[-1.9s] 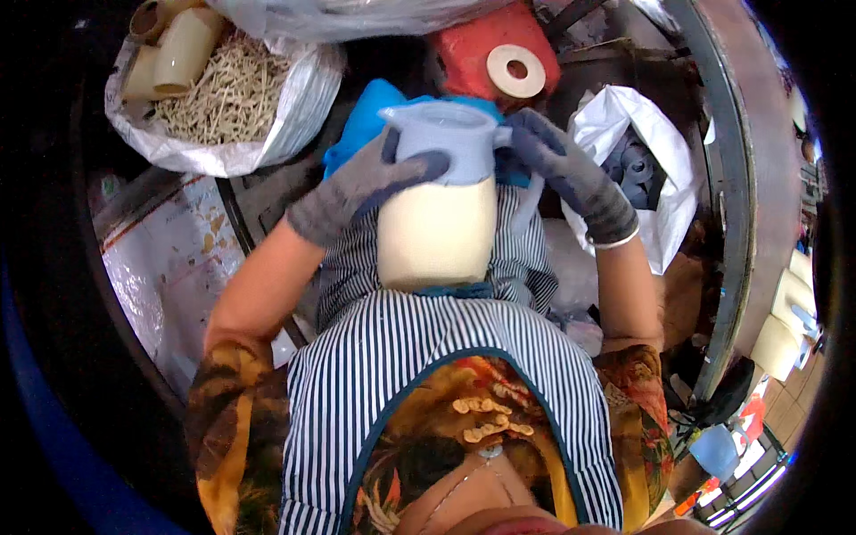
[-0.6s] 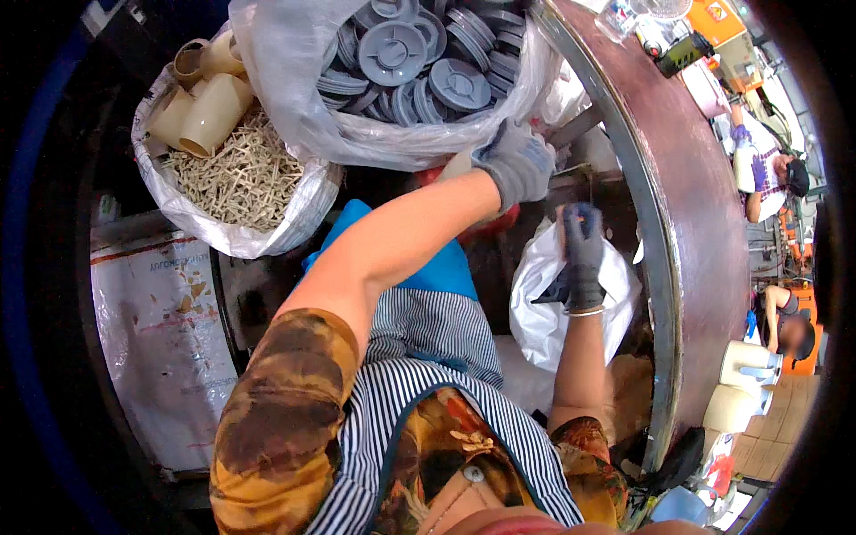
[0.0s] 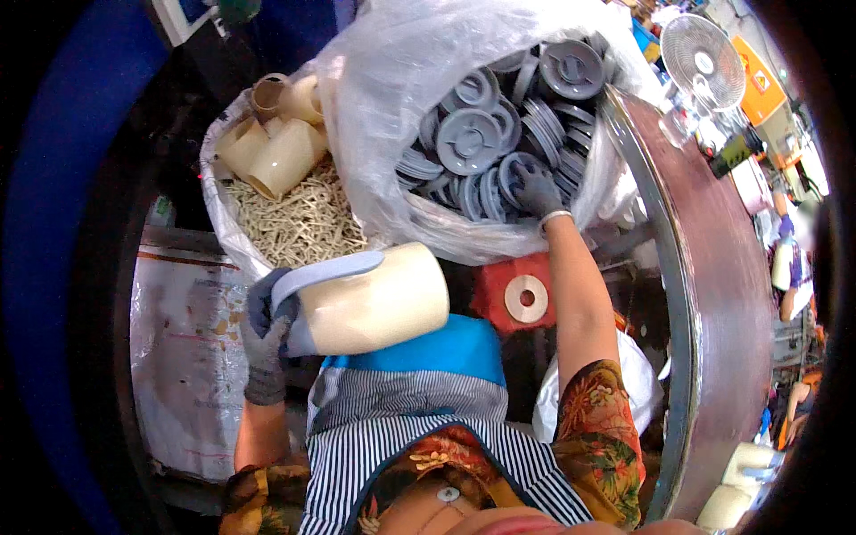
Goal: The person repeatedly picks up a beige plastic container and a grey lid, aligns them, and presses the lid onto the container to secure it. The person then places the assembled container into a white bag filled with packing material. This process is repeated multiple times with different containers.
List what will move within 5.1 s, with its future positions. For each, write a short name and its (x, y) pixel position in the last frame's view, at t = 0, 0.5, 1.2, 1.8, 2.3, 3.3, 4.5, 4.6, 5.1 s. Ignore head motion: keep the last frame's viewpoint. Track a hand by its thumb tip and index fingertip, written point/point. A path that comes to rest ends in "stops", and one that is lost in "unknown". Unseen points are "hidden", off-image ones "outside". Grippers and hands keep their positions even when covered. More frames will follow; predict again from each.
beige plastic jug body: (374, 300) (422, 308) (445, 355) (436, 367) (402, 406) (760, 274) stops
grey spout top with handle: (294, 305) (318, 320) (388, 396) (337, 361) (335, 366) (796, 352) hidden hidden hidden
round grey lid: (522, 179) (518, 352) (545, 429) (560, 482) (510, 517) hidden hidden hidden hidden
grey spout top with handle: hidden hidden hidden hidden hidden hidden (542, 501) (542, 493) (521, 343)
left hand: (288, 307)/(276, 274) (296, 284)/(314, 256) (400, 466)/(431, 435) (355, 334)/(376, 313) (395, 351)/(427, 332) (486, 387)/(507, 366) (408, 299)/(406, 281) (418, 309)/(418, 285) (511, 327)/(507, 312)
right hand: (517, 186)/(518, 164) (513, 341)/(522, 294) (477, 384)/(489, 347) (538, 439)/(555, 395) (508, 481)/(527, 427) (756, 366)/(774, 373) (542, 499)/(551, 491) (551, 492)/(552, 479) (574, 393)/(597, 373)

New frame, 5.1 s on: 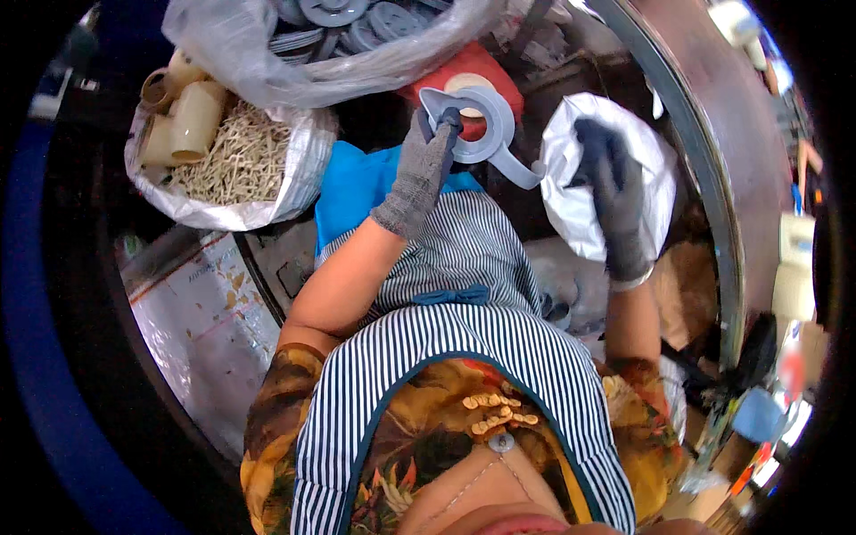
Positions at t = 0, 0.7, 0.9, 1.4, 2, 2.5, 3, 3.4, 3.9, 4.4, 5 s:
grey spout top with handle: (475, 123) (476, 91) (463, 86) (459, 73) (445, 77) stops
beige plastic jug body: hidden hidden hidden hidden hidden (138, 299) (138, 299) (180, 256) (281, 261) (373, 277) (389, 173)
left hand: (458, 114)/(454, 107) (272, 226)/(255, 206) (256, 238)/(257, 225) (274, 241)/(255, 224) (306, 240)/(294, 235) (221, 303)/(208, 321) (175, 287)/(152, 324) (204, 256)/(183, 268) (350, 298)/(309, 252) (394, 238)/(376, 199) (419, 233)/(396, 214)
right hand: (566, 158)/(581, 127) (520, 132)/(525, 121) (514, 130)/(519, 120) (480, 88)/(498, 85) (475, 160)/(476, 145) (495, 160)/(501, 133) (489, 162)/(487, 134) (472, 164)/(467, 135) (364, 296)/(316, 161) (404, 274)/(403, 168) (422, 261)/(398, 167)

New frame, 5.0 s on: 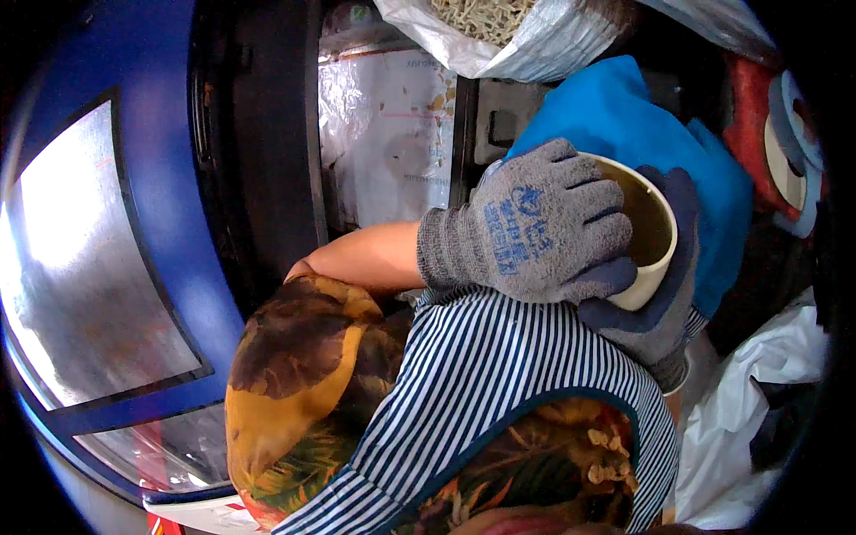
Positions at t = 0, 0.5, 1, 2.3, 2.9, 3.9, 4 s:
grey spout top with handle: hidden hidden hidden (772, 203) (702, 195) (695, 184) (694, 185)
beige plastic jug body: (629, 234) (538, 266) (539, 276) (554, 274) (597, 270) (587, 275) (582, 277)
left hand: (609, 286)/(612, 235) (563, 293)/(591, 241) (537, 269)/(560, 183) (621, 114)/(685, 188) (648, 140)/(687, 152) (680, 173)/(697, 180) (678, 171)/(700, 179)
right hand: (579, 313)/(669, 174) (560, 289)/(655, 189) (573, 300)/(689, 201) unknown

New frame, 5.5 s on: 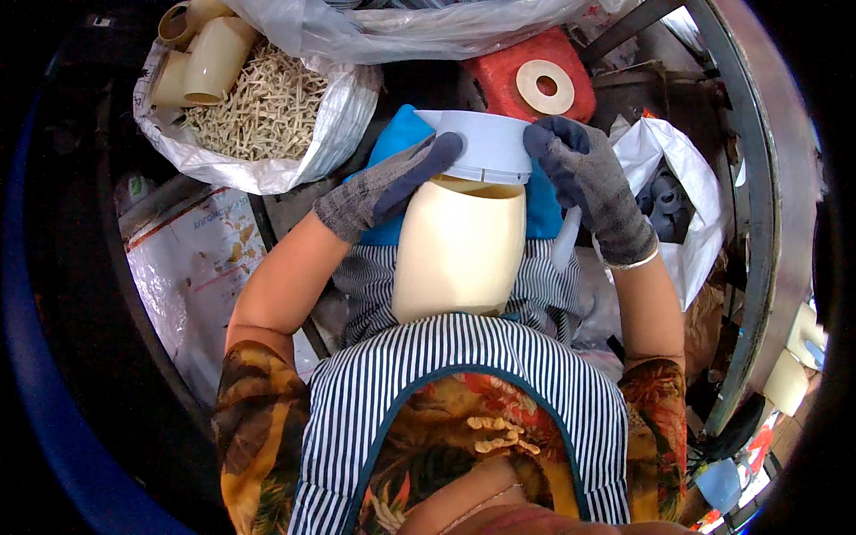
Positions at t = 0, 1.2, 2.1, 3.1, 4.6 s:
cream ring disc: (544, 86) (544, 86) (543, 78) (665, 52) (559, 64)
grey spout top with handle: (481, 144) (474, 152) (380, 149) (575, 53) (258, 234)
beige plastic jug body: (459, 249) (458, 250) (421, 249) (554, 105) (384, 185)
round grey lid: hidden hidden outside outside (539, 148)
left hand: (458, 129)/(490, 142) (456, 156)/(474, 150) (366, 178)/(353, 132) (566, 78)/outside (267, 205)/(247, 174)
right hand: (527, 134)/(526, 143) (513, 152)/(516, 143) (513, 96)/(533, 65) (695, 60)/(690, 41) (532, 181)/(528, 97)

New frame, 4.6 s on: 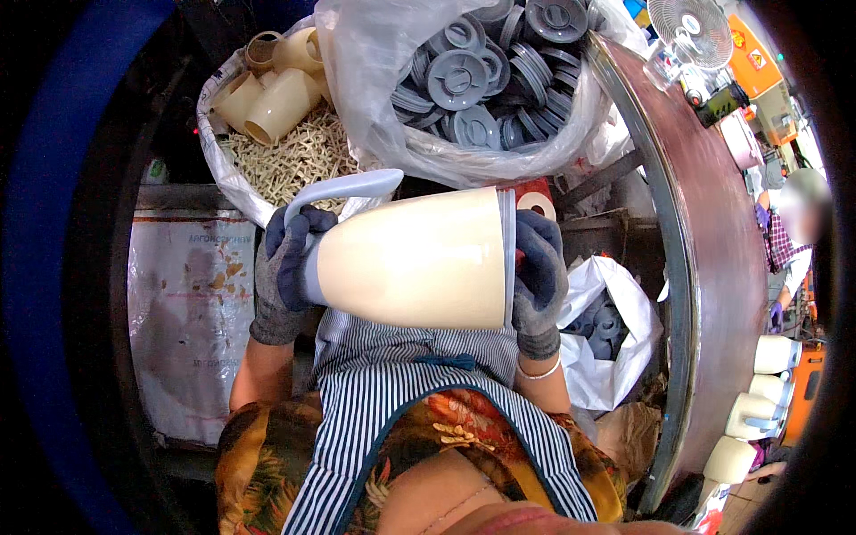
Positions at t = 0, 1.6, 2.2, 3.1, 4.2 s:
grey spout top with handle: hidden hidden hidden (527, 312) (543, 194)
beige plastic jug body: hidden hidden hidden (204, 278) (284, 237)
left hand: (327, 244)/(320, 217) (474, 311)/(496, 277) (429, 323)/(446, 295) (280, 214)/(253, 201) (219, 281)/(230, 248)
right hand: (499, 280)/(509, 228) (731, 357)/(745, 344) (512, 425)/(514, 422) (560, 321)/(572, 313) (551, 213)/(556, 218)

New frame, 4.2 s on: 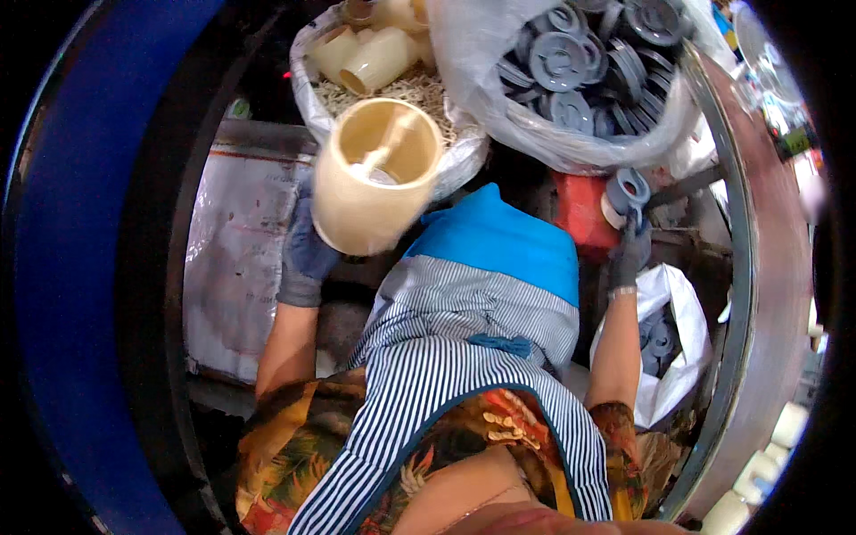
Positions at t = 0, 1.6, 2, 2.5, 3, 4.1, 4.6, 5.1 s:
cream ring disc: (613, 210) (613, 210) (613, 210) (613, 210) (613, 210) (615, 200) hidden (693, 250)
grey spout top with handle: (627, 191) hidden (630, 195) (560, 219) (555, 228) (527, 204) (635, 182) (670, 181)
beige plastic jug body: (374, 177) (493, 277) (489, 263) (501, 297) (502, 299) (498, 281) (600, 223) (610, 217)
beige plastic sprue: (385, 144) (634, 149) hidden hidden hidden hidden hidden hidden
left hand: (301, 205)/(317, 177) (480, 197)/(521, 212) (497, 196)/(521, 195) (513, 228)/(521, 213) (510, 205)/(533, 224) (510, 223)/(510, 181) (620, 219)/(629, 152) (681, 193)/(686, 160)
right hand: (633, 211)/(636, 218) (498, 108)/(521, 67) (631, 200)/(642, 202) (605, 233)/(588, 250) (593, 240)/(583, 251) (597, 205)/(616, 187) (792, 248)/(812, 231) (702, 249)/(710, 240)

